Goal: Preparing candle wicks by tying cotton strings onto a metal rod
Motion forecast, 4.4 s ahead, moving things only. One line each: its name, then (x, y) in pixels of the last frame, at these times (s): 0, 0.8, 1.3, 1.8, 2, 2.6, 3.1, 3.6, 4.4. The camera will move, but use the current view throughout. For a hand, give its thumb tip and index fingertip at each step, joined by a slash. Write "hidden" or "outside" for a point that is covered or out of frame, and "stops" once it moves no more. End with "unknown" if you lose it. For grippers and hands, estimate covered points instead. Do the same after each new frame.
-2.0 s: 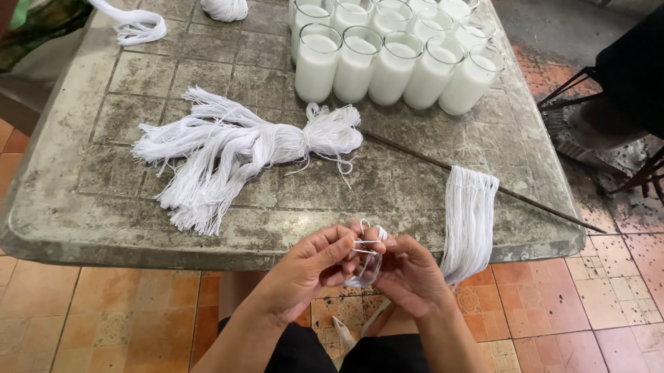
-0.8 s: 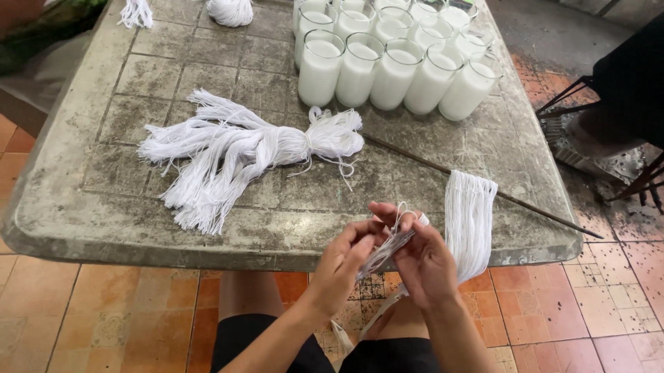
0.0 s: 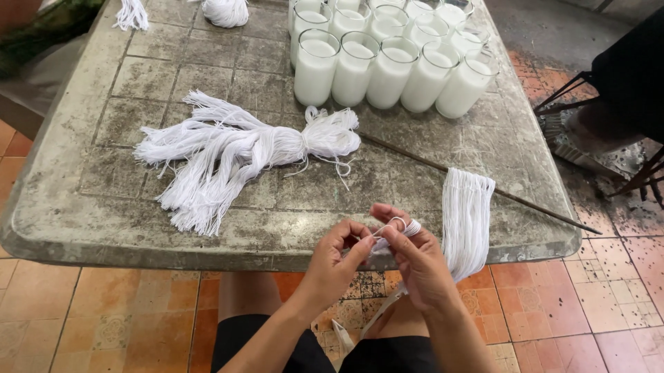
metal rod with hanging white wicks: (471, 179) (471, 179) (473, 179) (362, 194) (344, 223) (350, 228) (422, 234) (513, 193) (456, 180)
small bunch of white cotton strings: (392, 238) (436, 267) (402, 272) (472, 245) (452, 257) (509, 250) (444, 266) hidden hidden
left hand: (371, 241)/(371, 245) (348, 290)/(341, 308) (439, 164)/(439, 159) (312, 211)/(310, 204) (300, 231)/(291, 227) (311, 236)/(301, 232) (380, 241)/(371, 230) (472, 186)/(462, 179) (399, 170)/(398, 155)
right hand: (387, 233)/(379, 218) (510, 241)/(490, 244) (425, 241)/(417, 250) (539, 214)/(531, 218) (534, 214)/(528, 218) (550, 229)/(535, 220) (446, 278)/(459, 262) (392, 306)/(389, 319) (382, 316)/(377, 311)

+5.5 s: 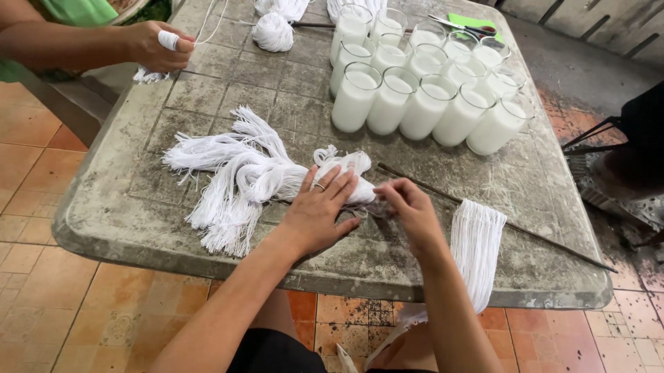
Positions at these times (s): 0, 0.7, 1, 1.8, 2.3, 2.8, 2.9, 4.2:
single white cotton string: (376, 194) (422, 241) (454, 273) (436, 252) (433, 249) (433, 249) (435, 249) (443, 249)
left hand: (362, 223)/(358, 180) (405, 242)/(432, 226) (411, 264)/(410, 301) (364, 240)/(349, 260) (329, 210)/(333, 206) (369, 232)/(370, 231) (353, 227)/(355, 226) (356, 238)/(360, 235)
right hand: (383, 192)/(381, 193) (437, 288)/(438, 290) (507, 213)/(504, 217) (355, 254)/(357, 239) (367, 236)/(364, 234) (355, 251)/(359, 250) (357, 246)/(360, 247) (395, 230)/(390, 238)

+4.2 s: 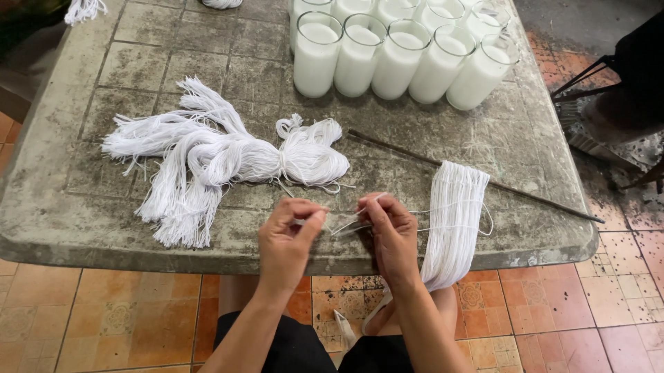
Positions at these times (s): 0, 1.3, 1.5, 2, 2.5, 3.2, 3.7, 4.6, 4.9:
single white cotton string: (415, 220) (410, 221) (410, 221) (406, 227) (413, 240) (361, 271) (330, 263) (369, 236) (365, 241)
left hand: (322, 217)/(325, 214) (338, 220)/(320, 210) (339, 221)/(323, 212) (354, 249)/(364, 214) (308, 241)/(323, 232) (321, 252)/(327, 242) (330, 283)/(331, 290) (367, 254)/(364, 247) (359, 235)/(356, 235)
right hand: (364, 204)/(359, 213) (338, 216)/(337, 215) (339, 214)/(338, 215) (379, 214)/(378, 210) (580, 216)/(578, 224) (378, 301)/(371, 259) (324, 251)/(320, 251) (371, 233)/(373, 230) (368, 247)/(366, 246)

